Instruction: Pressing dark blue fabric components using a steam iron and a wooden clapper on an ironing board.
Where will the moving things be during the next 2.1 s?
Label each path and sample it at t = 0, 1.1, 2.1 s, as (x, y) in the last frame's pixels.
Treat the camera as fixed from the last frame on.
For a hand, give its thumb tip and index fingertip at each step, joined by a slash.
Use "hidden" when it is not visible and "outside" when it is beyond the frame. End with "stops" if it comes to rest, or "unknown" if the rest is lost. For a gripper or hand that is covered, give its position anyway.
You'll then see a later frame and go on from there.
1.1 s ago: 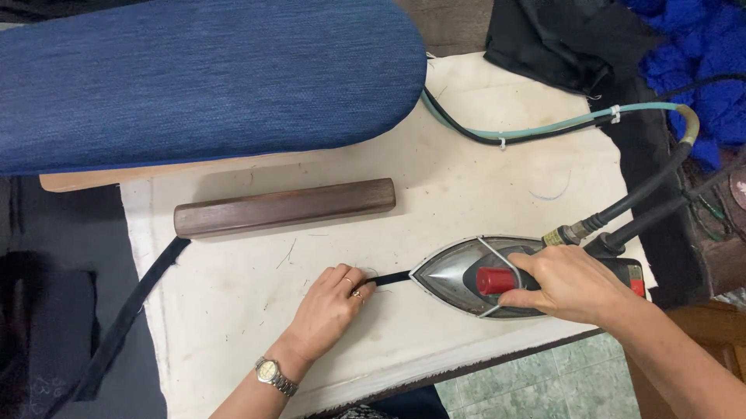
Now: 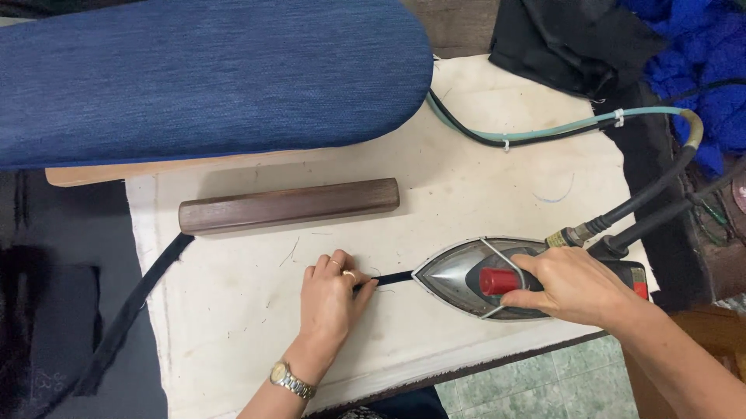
silver and red steam iron: (516, 278) (515, 277) (500, 277)
right hand: (503, 300)/(526, 274) (502, 299)/(529, 277) (479, 298)/(515, 279)

